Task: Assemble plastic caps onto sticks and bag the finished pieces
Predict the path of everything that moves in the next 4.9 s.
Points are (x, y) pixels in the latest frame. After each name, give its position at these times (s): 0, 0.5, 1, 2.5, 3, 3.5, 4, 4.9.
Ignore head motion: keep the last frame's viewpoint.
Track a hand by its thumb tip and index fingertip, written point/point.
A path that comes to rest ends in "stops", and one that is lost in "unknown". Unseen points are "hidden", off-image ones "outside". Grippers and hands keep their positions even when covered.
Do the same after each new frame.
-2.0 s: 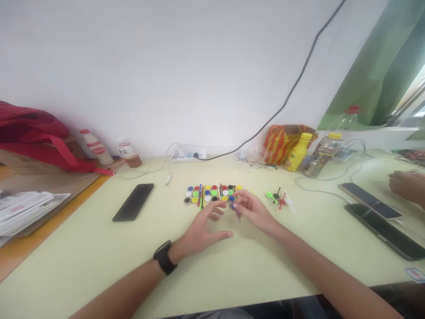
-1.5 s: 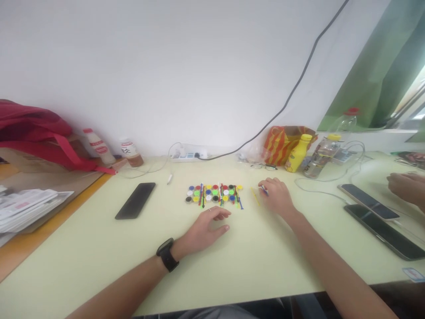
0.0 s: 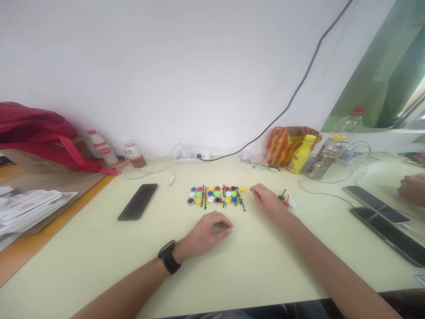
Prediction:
yellow plastic cap: (242, 189) (250, 195) (234, 226) (227, 217) (226, 219) (226, 213) stops
yellow plastic arrow stick: (256, 195) (257, 195) (242, 221) (234, 217) (230, 217) (229, 221) stops
left hand: (230, 231)/(233, 232) (230, 229)/(232, 228) (233, 237)/(236, 222) (229, 223)/(232, 216) (227, 223)/(228, 222) (227, 217)/(225, 211) stops
right hand: (255, 193)/(250, 195) (265, 196)/(259, 197) (253, 217)/(248, 220) (232, 221)/(237, 219) (235, 214)/(235, 214) (240, 207)/(235, 202) (239, 208)/(251, 229) (241, 206)/(245, 231)

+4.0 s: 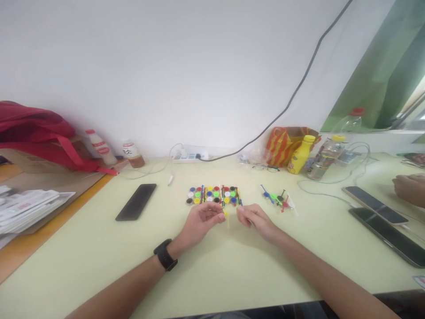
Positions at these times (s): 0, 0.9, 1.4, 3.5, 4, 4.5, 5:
blue plastic arrow spinner: (266, 194) (266, 194) (266, 194) (257, 192) (255, 191) (256, 192) (271, 212)
yellow plastic cap: (226, 214) (227, 214) (229, 215) (257, 199) (262, 196) (262, 197) (257, 210)
yellow plastic arrow stick: (228, 220) (230, 221) (231, 226) (257, 196) (262, 194) (262, 195) (257, 208)
green plastic arrow spinner: (273, 198) (273, 198) (273, 198) (263, 193) (263, 193) (265, 199) (266, 206)
right hand: (239, 208)/(251, 229) (241, 206)/(244, 232) (230, 219)/(229, 213) (255, 198)/(260, 188) (263, 197)/(259, 189) (262, 198)/(257, 191) (277, 218)/(268, 210)

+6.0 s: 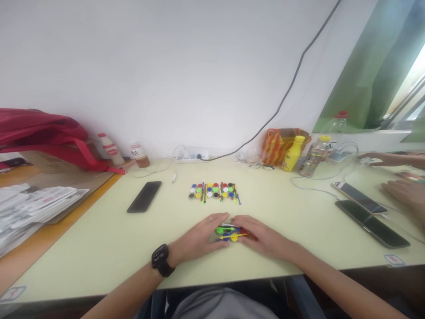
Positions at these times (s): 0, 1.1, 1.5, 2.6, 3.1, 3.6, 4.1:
blue plastic arrow spinner: (226, 237) (217, 231) stops
yellow plastic cap: (234, 237) (225, 231) stops
yellow plastic arrow stick: (234, 236) (225, 230) stops
green plastic arrow spinner: (220, 230) (215, 221) stops
red plastic arrow spinner: (243, 232) (235, 227) stops
small clear plastic bag: (256, 158) (255, 155) (251, 157) (229, 165) (231, 169) (224, 165) (214, 152)
left hand: (228, 247)/(231, 216) (220, 179)/(222, 169) (208, 175)/(210, 167) (226, 164)/(225, 161) (224, 167)/(225, 163) (219, 167)/(219, 160) (214, 154)/(212, 154)
right hand: (241, 241)/(231, 225) (246, 174)/(248, 170) unknown

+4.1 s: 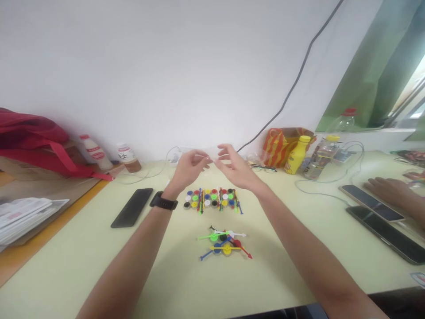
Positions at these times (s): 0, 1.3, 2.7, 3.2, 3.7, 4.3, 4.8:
black plastic arrow spinner: (222, 237) (222, 237) (222, 237) (222, 237) (222, 237) (202, 210) (227, 162)
small clear plastic bag: (211, 158) (232, 161) (227, 170) (198, 161) (191, 170) (189, 175) (198, 184)
left hand: (212, 159)/(209, 159) (202, 149)/(228, 157) (234, 190)/(240, 164) (209, 182)/(209, 156) (201, 184)/(205, 164) (198, 180)/(207, 165) (207, 194)/(216, 177)
right hand: (218, 161)/(218, 148) (236, 174)/(213, 166) (228, 149)/(216, 166) (223, 161)/(224, 167) (209, 234)/(210, 232) (202, 203)/(204, 204) (242, 157)/(240, 156)

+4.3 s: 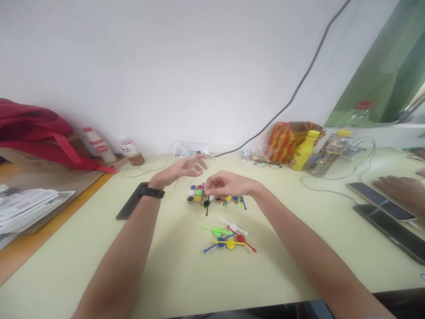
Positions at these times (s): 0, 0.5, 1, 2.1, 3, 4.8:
green plastic arrow spinner: (217, 232) (217, 232) (217, 232) (217, 232) (217, 232) (229, 163)
black plastic arrow spinner: (207, 204) (232, 156) (222, 174) hidden hidden hidden
white plastic arrow spinner: (233, 227) (233, 227) (233, 227) (230, 193) (219, 167) (222, 176)
small clear plastic bag: (193, 168) (202, 178) (210, 180) (201, 173) (214, 174) (216, 179)
left hand: (202, 174)/(211, 159) (212, 189)/(220, 171) (225, 184)/(231, 176) (213, 176)/(215, 164) (231, 183)/(231, 164) (227, 187)/(226, 179)
right hand: (207, 197)/(208, 198) (249, 150)/(246, 150) (235, 162)/(232, 161) (228, 190)/(225, 189) (226, 165)/(221, 164) (229, 156)/(231, 156)

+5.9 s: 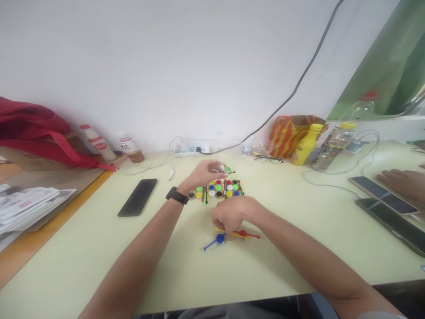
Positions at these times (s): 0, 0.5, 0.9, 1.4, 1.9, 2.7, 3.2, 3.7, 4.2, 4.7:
blue plastic arrow spinner: (220, 239) (208, 210) (249, 117) (230, 133) (230, 151) (244, 151) (215, 161) (216, 167) hidden hidden
yellow plastic cap: (233, 234) (224, 214) (244, 131) (238, 144) (237, 160) (236, 170) (219, 155) (223, 166) (227, 170) (231, 175)
yellow plastic arrow stick: (234, 234) (225, 215) (248, 129) (240, 143) (238, 156) (236, 170) (219, 155) (223, 166) (227, 170) (231, 175)
green plastic arrow spinner: (228, 169) (227, 171) (229, 175) (232, 173) (233, 176) (231, 177) (222, 160) hidden hidden hidden
black plastic arrow spinner: (231, 173) hidden hidden hidden hidden hidden (224, 167) (224, 173) hidden hidden
red plastic arrow spinner: (243, 233) (243, 233) (243, 233) (243, 233) (243, 233) (243, 233) (243, 233) (239, 227) (223, 175) (233, 157)
small clear plastic bag: (221, 170) (220, 171) (223, 175) (226, 173) (227, 174) (227, 173) (213, 152) (217, 163) (216, 168) (223, 172)
left hand: (229, 177)/(226, 172) (225, 180)/(226, 174) (231, 181)/(229, 175) (234, 182)/(231, 177) (233, 181)/(230, 177) (232, 182)/(228, 177) (227, 167)/(226, 163) (227, 176)/(226, 163) (228, 180)/(226, 174) (232, 184)/(233, 172)
right hand: (232, 249)/(230, 233) (220, 217)/(222, 209) (245, 130)/(249, 133) (236, 143)/(237, 145) (235, 154)/(239, 156) (248, 146)/(254, 153) (242, 165)/(242, 169) (240, 229)/(233, 231) (223, 169)/(221, 167) (234, 146)/(234, 148)

